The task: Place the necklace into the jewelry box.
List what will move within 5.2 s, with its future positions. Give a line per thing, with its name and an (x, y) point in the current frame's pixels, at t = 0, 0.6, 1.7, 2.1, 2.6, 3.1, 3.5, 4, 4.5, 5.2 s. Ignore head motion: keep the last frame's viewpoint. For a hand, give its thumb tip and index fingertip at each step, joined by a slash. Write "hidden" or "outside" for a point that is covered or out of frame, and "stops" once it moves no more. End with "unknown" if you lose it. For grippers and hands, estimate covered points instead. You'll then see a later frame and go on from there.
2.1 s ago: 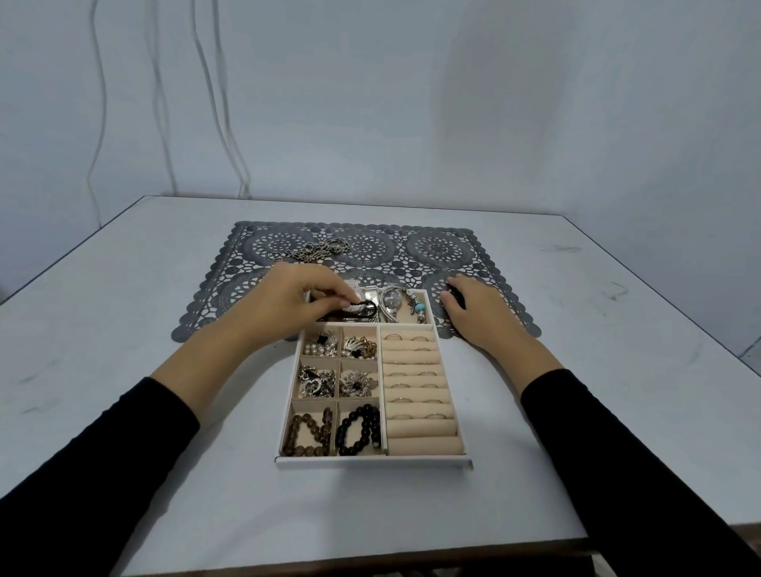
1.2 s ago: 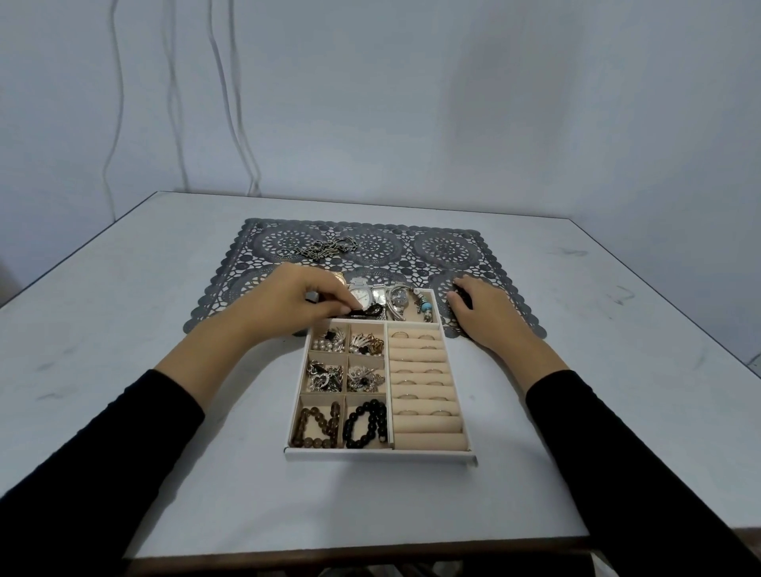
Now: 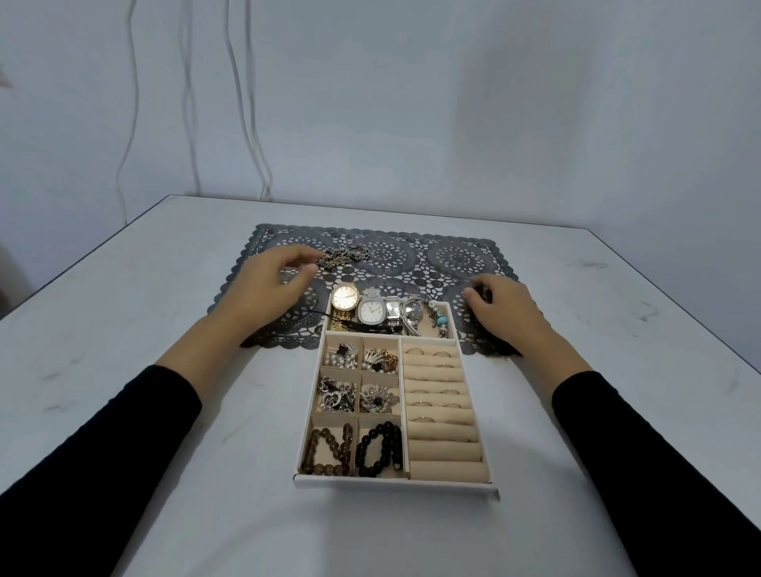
thin metal ring: hidden hidden hidden hidden (298, 255) (299, 252) (299, 241) (334, 249) (394, 315) (402, 371)
thin metal ring: hidden hidden hidden hidden (329, 250) (331, 243) (348, 228) (397, 247) (444, 307) (457, 454)
left hand: (315, 266)/(323, 252) (309, 259)/(310, 243) (295, 254)/(302, 250) (296, 258)/(300, 250) (296, 256)/(300, 248) (295, 255)/(298, 247) (294, 241)/(294, 238) (333, 248)/(331, 244) (392, 319)/(391, 310) (401, 367)/(399, 359)
right hand: (468, 286)/(471, 279) (412, 257)/(411, 245) (333, 242)/(326, 238) (333, 247)/(326, 246) (332, 250)/(328, 248) (331, 243)/(332, 242) (351, 228)/(352, 227) (403, 251)/(403, 245) (452, 308)/(451, 299) (461, 448)/(458, 434)

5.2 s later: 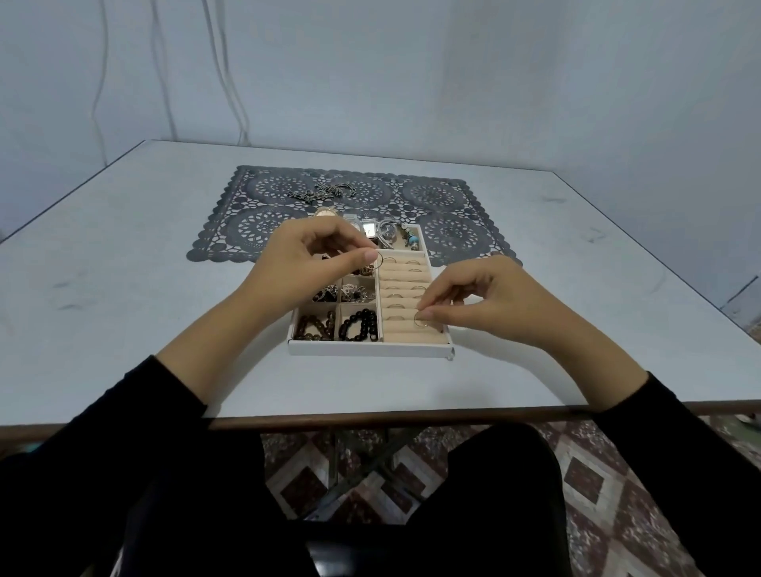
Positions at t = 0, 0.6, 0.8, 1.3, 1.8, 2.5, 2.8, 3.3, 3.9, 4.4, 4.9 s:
thin metal ring: (376, 261) (379, 267) (379, 266) (380, 268) (383, 273) (400, 309) (401, 323) (398, 331) (399, 332) (398, 334) hidden
left hand: (375, 257)/(372, 251) (375, 261)/(372, 254) (375, 263)/(372, 256) (380, 264)/(375, 256) (384, 269)/(379, 260) (401, 300)/(399, 293) (404, 318)/(404, 309) (397, 322)/(410, 320) (402, 328)/(411, 324) (351, 194)/(361, 197) (306, 198)/(311, 188)
right hand: (424, 317)/(422, 307) (436, 323)/(424, 319) (431, 321)/(421, 319) (430, 326)/(420, 319) (433, 322)/(420, 312) (449, 255)/(450, 243) (448, 258)/(449, 259) (450, 258)/(450, 255) (450, 257)/(450, 255) (447, 224)/(444, 221) (398, 201)/(394, 191)

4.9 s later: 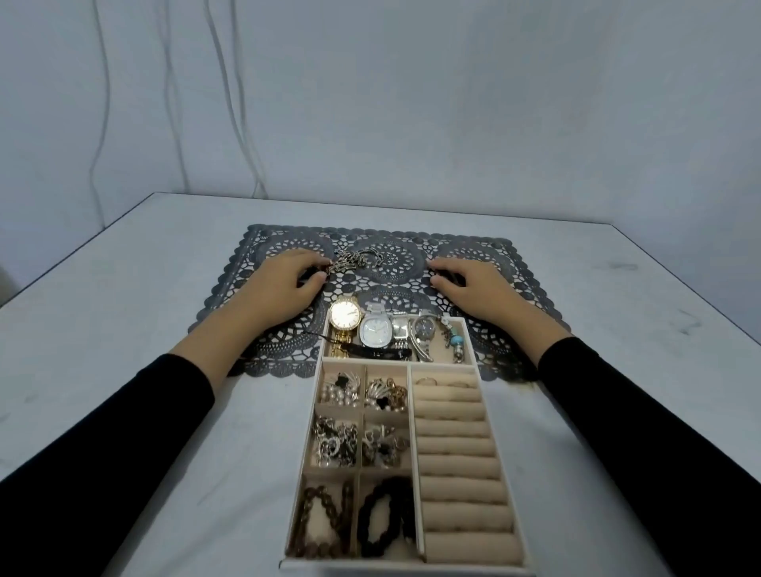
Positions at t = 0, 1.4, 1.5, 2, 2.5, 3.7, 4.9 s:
left hand: (323, 274)/(330, 259) (289, 255)/(299, 249) (288, 254)/(298, 249) (280, 251)/(285, 249) (274, 252)/(276, 247) stops
right hand: (433, 277)/(428, 261) (402, 266)/(394, 262) (410, 261)/(405, 255) (409, 255)/(409, 257) (411, 251)/(409, 249) (443, 251)/(440, 250) (449, 252)/(450, 243)

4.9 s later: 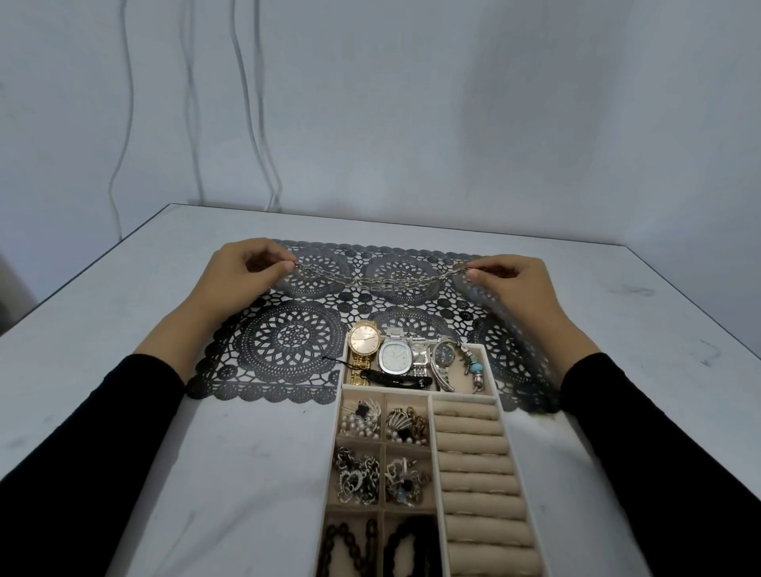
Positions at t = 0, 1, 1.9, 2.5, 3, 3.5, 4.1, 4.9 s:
silver chain necklace: (378, 285) (453, 467) (452, 500) (437, 488) (441, 502) (447, 510) stops
white jewelry box: (424, 464) (424, 464) (424, 464) (424, 464) (424, 464) (424, 451) (423, 451) (415, 389)
left hand: (291, 266)/(294, 264) (328, 292)/(331, 284) (369, 357)/(375, 349) (357, 372)/(362, 364) (354, 366)/(364, 363) (356, 387)/(345, 335) (347, 402)/(346, 354) (356, 340)/(351, 310)
right hand: (467, 275)/(468, 266) (537, 283)/(537, 267) (482, 367)/(477, 352) (474, 378)/(462, 367) (478, 376)/(461, 362) (487, 393)/(484, 354) (492, 407)/(490, 361) (474, 346)/(471, 317)

